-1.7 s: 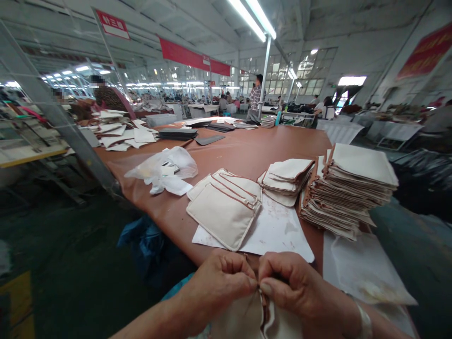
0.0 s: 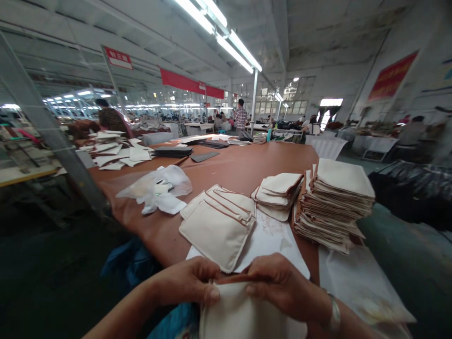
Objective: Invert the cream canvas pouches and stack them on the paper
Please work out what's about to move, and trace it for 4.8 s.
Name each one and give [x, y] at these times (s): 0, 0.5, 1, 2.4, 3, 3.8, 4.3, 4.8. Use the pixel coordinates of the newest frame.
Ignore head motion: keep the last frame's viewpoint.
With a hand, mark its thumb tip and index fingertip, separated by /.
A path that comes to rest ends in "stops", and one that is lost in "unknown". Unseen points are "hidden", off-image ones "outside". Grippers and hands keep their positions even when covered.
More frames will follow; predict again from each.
cream canvas pouch with brown lining: [247, 311] [248, 312] [251, 321] [259, 325] [258, 328] [261, 331] [251, 329] [261, 330]
right hand: [247, 296]/[246, 297] [262, 298]/[251, 282] [258, 298]/[264, 310] [262, 317]/[260, 320] [260, 309]/[264, 317] [262, 316]/[268, 322] [266, 327]/[278, 334] [260, 302]/[263, 310]

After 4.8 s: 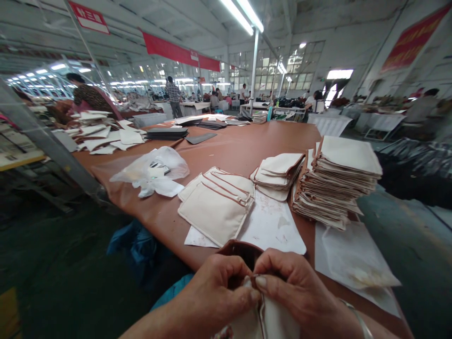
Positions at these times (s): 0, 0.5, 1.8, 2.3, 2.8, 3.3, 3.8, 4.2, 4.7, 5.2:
cream canvas pouch with brown lining: [258, 303] [257, 304] [259, 305] [245, 261] [234, 179] [275, 168] stops
cream canvas pouch with brown lining: [213, 212] [213, 212] [213, 212] [213, 212] [213, 212] [209, 211] [211, 220] [210, 292] [221, 308] [232, 328]
left hand: [264, 295]/[252, 296] [257, 299]/[255, 306] [274, 313]/[254, 305] [249, 257]/[243, 274] unknown
right hand: [257, 282]/[260, 289] [261, 296]/[264, 307] [271, 292]/[279, 303] [270, 284]/[260, 225] [272, 160]/[264, 163] [251, 210]/[251, 210] [227, 200]/[227, 198] [223, 206]/[219, 204] [239, 284]/[232, 275] [243, 287]/[241, 294]

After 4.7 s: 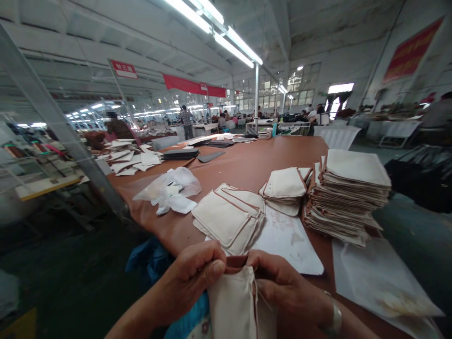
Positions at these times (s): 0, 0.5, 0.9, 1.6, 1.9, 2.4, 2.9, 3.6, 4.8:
cream canvas pouch with brown lining: [239, 303] [248, 317] [248, 311] [255, 300] [257, 300] [253, 299] [258, 300] [258, 299] [278, 310]
left hand: [225, 264]/[220, 282] [257, 292]/[248, 289] [244, 290]/[246, 298] [246, 285]/[250, 294] [252, 283]/[252, 294] [255, 278]/[258, 290] [262, 285]/[251, 299] [252, 260]/[256, 301] [273, 297]/[260, 310]
right hand: [253, 288]/[247, 282] [257, 290]/[256, 297] [259, 280]/[263, 294] [253, 288]/[263, 287] [258, 283]/[264, 288] [265, 287]/[262, 291] [273, 282]/[268, 287] [273, 287]/[281, 304] [270, 315]/[268, 288]

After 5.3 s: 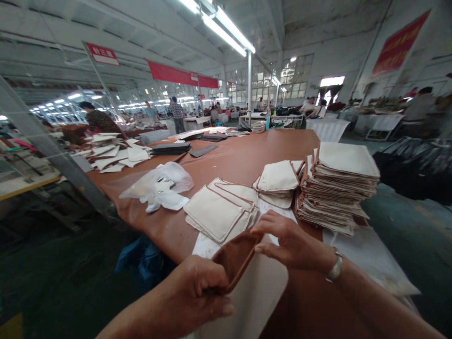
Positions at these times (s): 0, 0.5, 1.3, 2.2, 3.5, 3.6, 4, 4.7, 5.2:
cream canvas pouch with brown lining: [247, 287] [241, 321] [252, 301] [260, 305] [258, 306] [257, 305] [259, 309] [265, 311] [259, 315]
left hand: [236, 312]/[213, 312] [237, 288]/[235, 292] [262, 311]/[250, 303] [261, 293]/[255, 306] [246, 275]/[240, 295] [238, 258]/[234, 280] [244, 278]/[253, 285] [249, 287]/[251, 293] [246, 286]/[248, 297]
right hand: [257, 254]/[254, 243] [245, 294]/[246, 283] [262, 287]/[253, 295] [262, 293]/[266, 302] [256, 283]/[260, 292] [256, 288]/[260, 297] [255, 279]/[256, 289] [260, 294]/[258, 299] [261, 301]/[265, 307]

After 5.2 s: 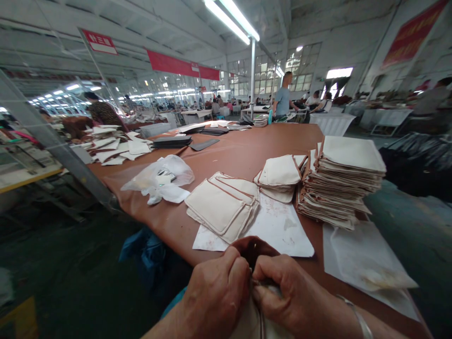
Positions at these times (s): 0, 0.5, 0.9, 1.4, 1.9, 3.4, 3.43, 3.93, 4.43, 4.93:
cream canvas pouch with brown lining: [258, 306] [255, 312] [253, 310] [252, 306] [250, 310] [254, 312] [254, 312] [252, 315] [247, 320] [257, 322]
left hand: [245, 278]/[247, 288] [252, 284]/[245, 288] [248, 263]/[240, 284] [260, 281]/[262, 288] [262, 283]/[262, 287] [253, 287]/[246, 297] [253, 288]/[246, 297] [256, 291]/[246, 303] [252, 281]/[244, 309] [257, 295]/[252, 314]
right hand: [260, 292]/[264, 298] [256, 288]/[260, 297] [258, 291]/[262, 296] [276, 272]/[269, 274] [267, 278]/[259, 288] [249, 286]/[252, 275] [248, 288]/[252, 276] [254, 281]/[249, 283] [255, 288]/[271, 305] [259, 283]/[265, 303]

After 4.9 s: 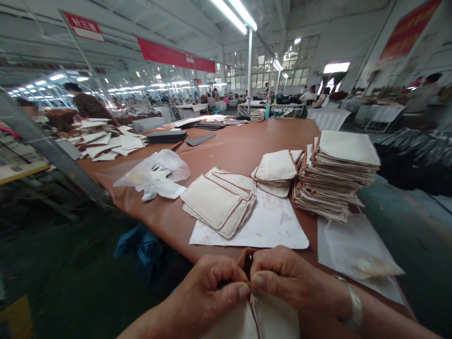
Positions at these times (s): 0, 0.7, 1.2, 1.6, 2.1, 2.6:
cream canvas pouch with brown lining: [254, 314] [243, 272] [253, 185] [283, 149] [279, 159] [279, 159]
cream canvas pouch with brown lining: [210, 201] [210, 201] [210, 201] [210, 201] [205, 188] [204, 189]
left hand: [254, 288]/[249, 306] [241, 262]/[238, 274] unknown
right hand: [256, 276]/[261, 295] [266, 288]/[253, 226] [282, 154]/[274, 153] [271, 163]/[271, 154] [243, 210]/[238, 211] [233, 210]/[234, 208]

